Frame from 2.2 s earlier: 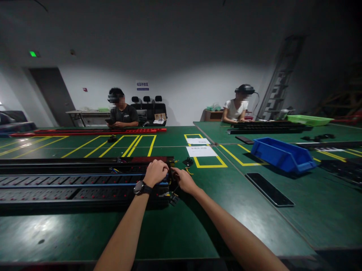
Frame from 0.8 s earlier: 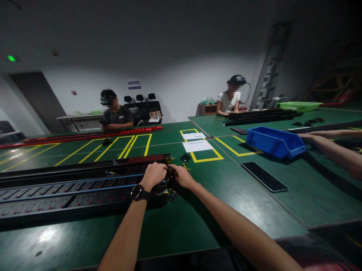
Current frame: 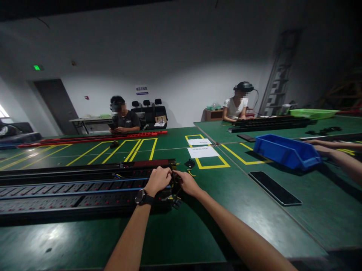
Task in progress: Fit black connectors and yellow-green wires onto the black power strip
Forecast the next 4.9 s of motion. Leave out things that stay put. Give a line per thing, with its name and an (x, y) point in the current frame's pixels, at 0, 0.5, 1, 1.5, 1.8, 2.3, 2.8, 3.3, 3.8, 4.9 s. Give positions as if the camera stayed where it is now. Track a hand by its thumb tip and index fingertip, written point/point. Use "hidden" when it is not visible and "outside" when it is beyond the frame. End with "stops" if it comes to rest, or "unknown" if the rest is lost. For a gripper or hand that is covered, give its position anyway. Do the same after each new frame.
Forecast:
right hand: (181, 181)/(172, 171) (180, 180)/(171, 171) (180, 180)/(172, 171) (179, 180)/(171, 172) (179, 179)/(171, 171) (181, 180)/(171, 171) (181, 180)/(171, 172) (181, 180)/(171, 171) (179, 180)/(171, 173) (185, 171)/(180, 166)

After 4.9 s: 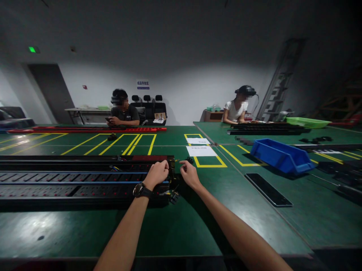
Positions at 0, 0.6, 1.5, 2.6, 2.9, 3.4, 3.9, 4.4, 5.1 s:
short yellow-green wire: hidden (187, 168) (179, 164) (179, 167) (178, 166) (178, 170) (178, 169) (180, 160) (181, 162)
left hand: (165, 169)/(168, 169) (165, 170)/(168, 170) (178, 166)/(180, 166) (181, 169)/(181, 168) (178, 168)/(178, 167) (178, 169)/(178, 171) (177, 169)/(178, 169) (172, 162)/(174, 159) (179, 160)/(179, 161)
right hand: (183, 169)/(178, 163) (186, 170)/(188, 169) (180, 165)/(180, 167) (179, 170)/(180, 170) (177, 167)/(179, 169) (185, 162)/(187, 163) (182, 167)/(182, 169) (183, 165)/(182, 165) (182, 164)/(182, 164)

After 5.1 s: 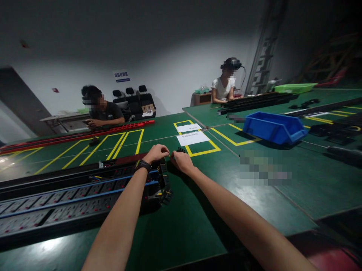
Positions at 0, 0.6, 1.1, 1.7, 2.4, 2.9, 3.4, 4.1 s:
short yellow-green wire: (170, 156) (170, 156) (171, 157) (171, 157) (168, 155) (166, 157) (163, 164) (167, 166)
left hand: (168, 154)/(169, 154) (168, 154)/(169, 154) (168, 153)/(169, 154) (168, 154)/(169, 154) (165, 150)/(168, 149) (162, 151)/(163, 152) (160, 157)/(161, 155) (168, 164)/(169, 161)

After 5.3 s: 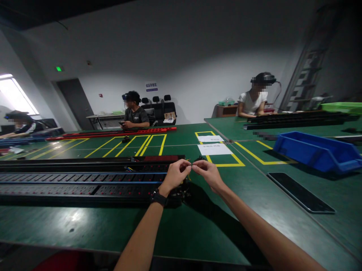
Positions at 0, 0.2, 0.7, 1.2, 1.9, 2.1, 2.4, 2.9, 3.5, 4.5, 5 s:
black plastic connector: (202, 158) (202, 158) (202, 158) hidden hidden hidden hidden (200, 159) (193, 158) (191, 160) (190, 160)
short yellow-green wire: (190, 172) (190, 172) (192, 175) (198, 166) (186, 160) (187, 160) (193, 165) stops
left hand: (192, 167)/(192, 166) (192, 167)/(192, 166) (194, 169)/(194, 166) (177, 165)/(179, 164) stops
right hand: (191, 167)/(192, 166) (192, 166)/(191, 166) (192, 166)/(191, 167) (194, 159)/(196, 159) (189, 160)/(190, 161) (190, 159)/(191, 160) (197, 156)/(197, 157) (200, 162)/(202, 154) (197, 160)/(195, 159) (195, 161)/(193, 159) (189, 163)/(189, 161)

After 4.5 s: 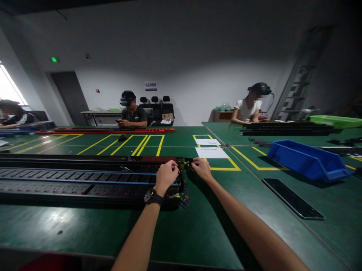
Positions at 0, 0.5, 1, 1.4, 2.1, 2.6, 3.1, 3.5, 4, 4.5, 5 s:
black connector with metal contacts: (184, 201) (184, 201) (184, 201) (184, 201) (192, 198) (211, 175) (213, 177) (213, 177) hidden hidden hidden
black plastic end cover: (182, 184) (182, 184) (182, 184) (182, 184) (182, 184) (182, 184) (183, 185) (183, 194) (195, 185) (206, 175) (211, 174)
left hand: (176, 168)/(177, 167) (175, 169)/(177, 168) (176, 169)/(177, 169) (176, 169)/(178, 169) (181, 192)/(182, 194) (180, 182)/(177, 188) (175, 180)/(173, 186) (175, 180)/(173, 186) (177, 178)/(175, 184) (177, 180)/(181, 177) (178, 180)/(180, 180)
right hand: (193, 163)/(191, 162) (187, 165)/(187, 163) (187, 166)/(187, 165) (189, 164)/(188, 164) (196, 194)/(194, 194) (208, 175)/(206, 175) (187, 196)/(180, 193) (184, 199)/(175, 195) (200, 176)/(199, 177) (200, 175)/(200, 177) (206, 174)/(211, 173)

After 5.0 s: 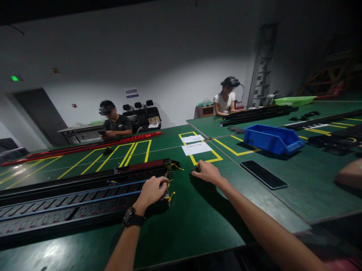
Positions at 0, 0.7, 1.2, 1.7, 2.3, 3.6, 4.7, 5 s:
black plastic connector: (176, 164) (176, 164) (176, 164) (176, 164) (178, 161) (185, 159) stops
short yellow-green wire: (179, 169) (179, 169) (179, 169) (179, 169) (179, 169) (179, 169) (170, 163) hidden
black plastic end cover: (195, 170) (199, 170) (203, 170) stops
left hand: (166, 183)/(170, 183) (164, 180)/(165, 182) (168, 176)/(170, 177) (170, 178)/(172, 180) (169, 181)/(171, 184) (169, 182)/(172, 185) (169, 183)/(171, 186) (169, 188)/(171, 191)
right hand: (193, 171)/(198, 169) (188, 169)/(191, 167) (174, 180)/(172, 176) (190, 173)/(191, 177) (182, 159)/(181, 160) (187, 164)/(187, 165) (177, 164)/(176, 164) (164, 170)/(165, 172)

